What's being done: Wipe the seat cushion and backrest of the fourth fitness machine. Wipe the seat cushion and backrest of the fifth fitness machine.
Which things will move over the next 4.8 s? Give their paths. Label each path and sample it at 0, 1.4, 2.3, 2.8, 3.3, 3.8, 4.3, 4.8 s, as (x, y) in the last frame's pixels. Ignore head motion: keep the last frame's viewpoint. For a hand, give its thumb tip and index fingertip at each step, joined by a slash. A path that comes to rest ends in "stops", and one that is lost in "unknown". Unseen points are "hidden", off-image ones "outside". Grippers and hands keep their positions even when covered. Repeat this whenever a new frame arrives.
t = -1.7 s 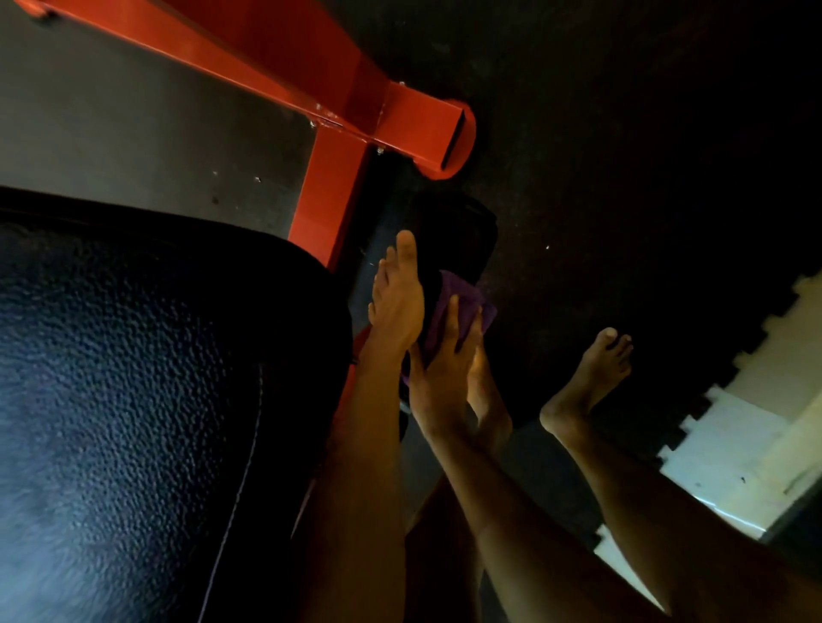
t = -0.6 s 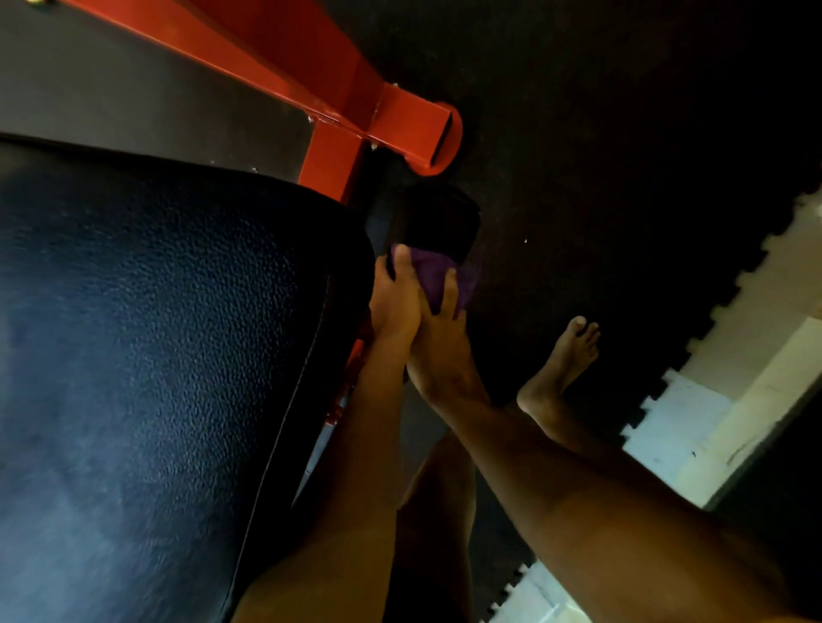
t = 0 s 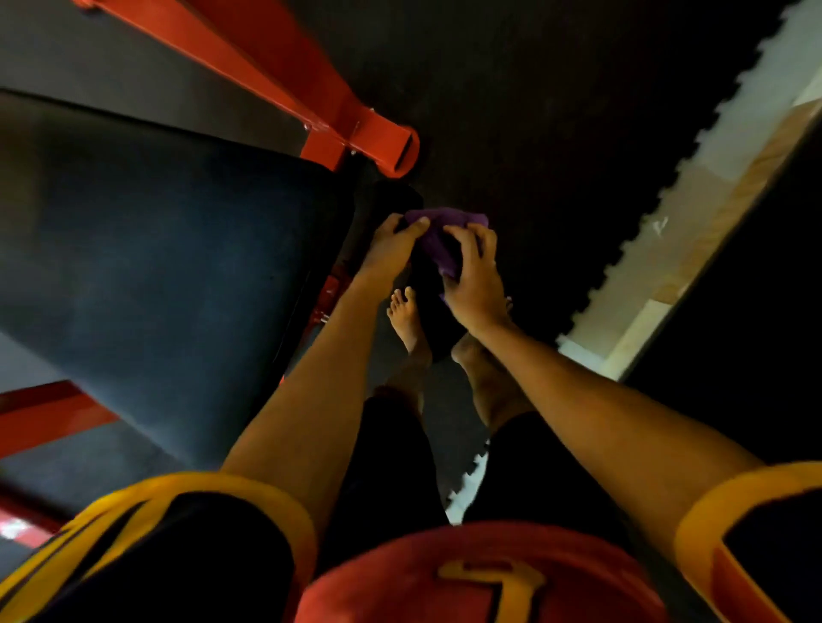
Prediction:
purple cleaning cloth: (444, 239) outside hidden hidden hidden hidden hidden hidden

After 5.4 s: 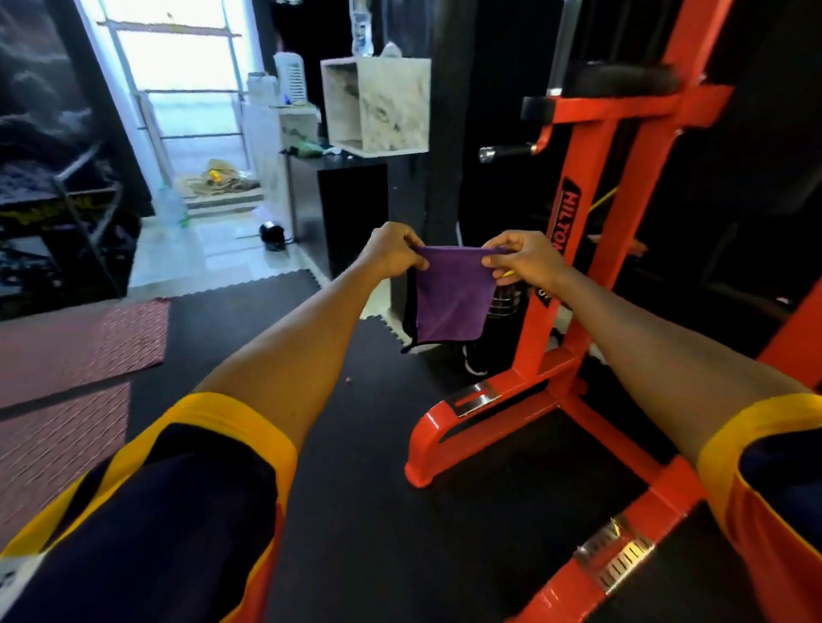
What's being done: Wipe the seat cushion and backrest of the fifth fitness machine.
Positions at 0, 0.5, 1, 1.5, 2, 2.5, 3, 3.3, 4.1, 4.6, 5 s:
purple cleaning cloth: (451, 294) (509, 231) (624, 162) (697, 116) (811, 62) outside outside outside outside outside outside
left hand: (427, 267)/(422, 251) (489, 199)/(486, 186) (605, 131)/(609, 120) (683, 83)/(688, 71) (797, 19)/(803, 11) outside outside outside outside (817, 16)/outside (782, 45)/(783, 14)
right hand: (487, 262)/(487, 251) (548, 200)/(548, 189) (673, 130)/(670, 121) (750, 86)/(748, 76) outside outside outside outside outside outside (791, 74)/(814, 41)

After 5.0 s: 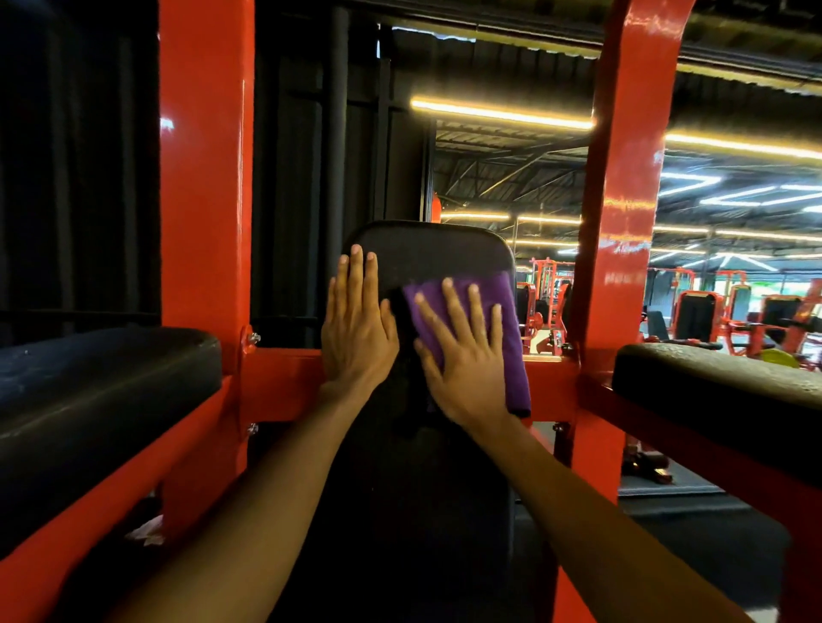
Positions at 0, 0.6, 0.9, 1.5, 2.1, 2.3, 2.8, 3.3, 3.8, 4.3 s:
purple cleaning cloth: (470, 337) (455, 347) (465, 315) (436, 326) (412, 333) (383, 281) (383, 296) (418, 326) (457, 363) (488, 376)
left hand: (381, 303)/(361, 258) (380, 310)/(360, 266) (380, 308)/(359, 265) (369, 349)/(344, 313) (366, 412)/(336, 379) (365, 410)/(335, 379) (362, 413)/(330, 378) (361, 413)/(331, 379) (361, 415)/(333, 379) (382, 423)/(371, 375)
right hand: (422, 350)/(427, 304) (412, 362)/(415, 315) (428, 303)/(432, 261) (402, 330)/(390, 292) (379, 354)/(356, 314) (341, 298)/(331, 267) (328, 331)/(329, 300) (373, 325)/(381, 279) (413, 366)/(421, 320) (473, 390)/(495, 352)

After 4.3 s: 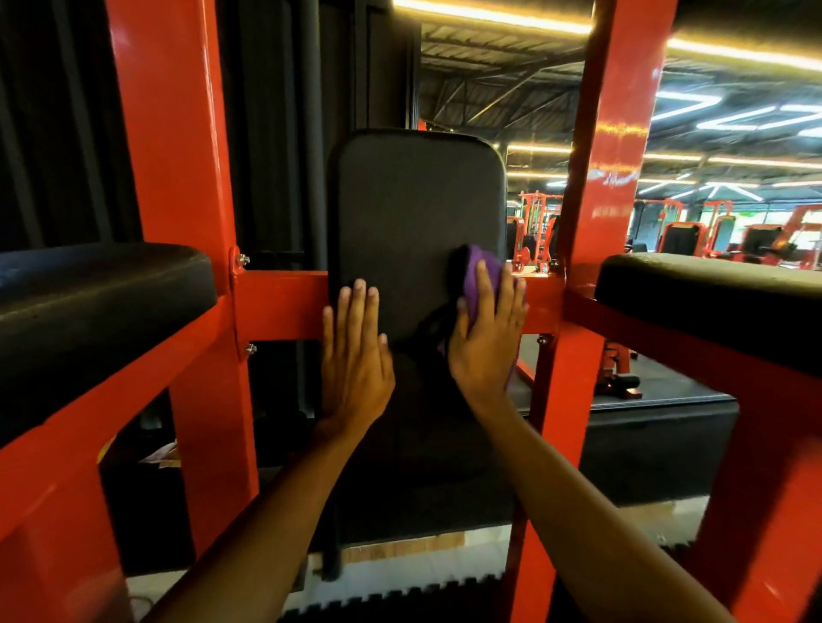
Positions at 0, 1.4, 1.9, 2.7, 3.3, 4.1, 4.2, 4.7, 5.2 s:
purple cleaning cloth: (478, 289) (485, 334) (471, 344) (429, 396) (412, 401) (383, 404) (372, 383) (446, 453) (453, 449)
left hand: (377, 336)/(364, 291) (396, 332)/(385, 288) (358, 373)/(331, 339) (349, 391)/(322, 361) (352, 397)/(322, 369) (306, 454)/(296, 418) (298, 455)/(289, 420) (336, 442)/(323, 405) (366, 438)/(356, 395)
right hand: (463, 303)/(485, 265) (437, 321)/(460, 284) (425, 340)/(439, 298) (401, 416)/(381, 377) (382, 417)/(366, 375) (343, 406)/(336, 363) (330, 387)/(329, 341) (420, 485)/(403, 442) (417, 485)/(405, 437)

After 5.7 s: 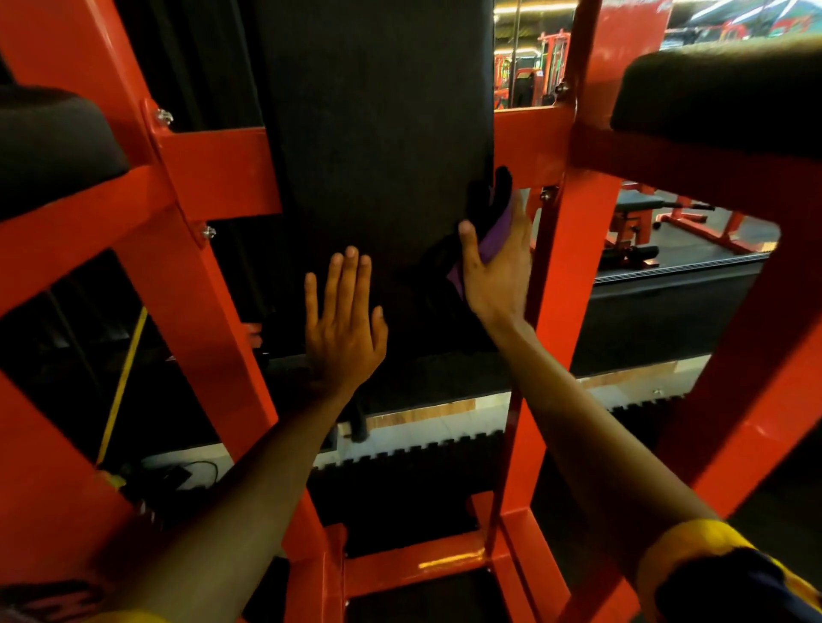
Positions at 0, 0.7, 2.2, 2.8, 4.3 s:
purple cleaning cloth: (480, 251) (475, 242) (220, 483) hidden hidden
right hand: (466, 230)/(514, 198) (457, 224)/(505, 198) (124, 438)/(199, 274) unknown

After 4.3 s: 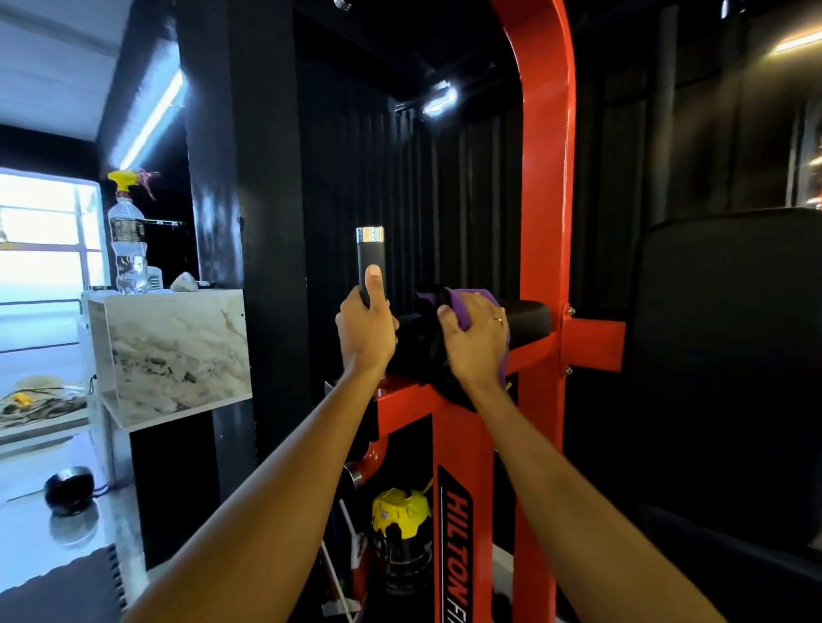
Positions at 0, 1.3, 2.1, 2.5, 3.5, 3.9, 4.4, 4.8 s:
purple cleaning cloth: (460, 321) (448, 322) (428, 306) (445, 317) (437, 301) (451, 314) (477, 308) (497, 305)
left hand: (373, 270)/(390, 301) (349, 252)/(395, 286) (358, 271)/(395, 287) (357, 273)/(392, 285) (349, 267)/(391, 283) (345, 266)/(391, 284) (346, 269)/(377, 282) (417, 283)/(418, 273)
right hand: (443, 308)/(448, 305) (434, 318)/(429, 311) (405, 304)/(411, 315) (413, 306)/(421, 311) (427, 300)/(430, 307) (448, 312)/(447, 307) (454, 319)/(460, 303) (469, 319)/(490, 308)

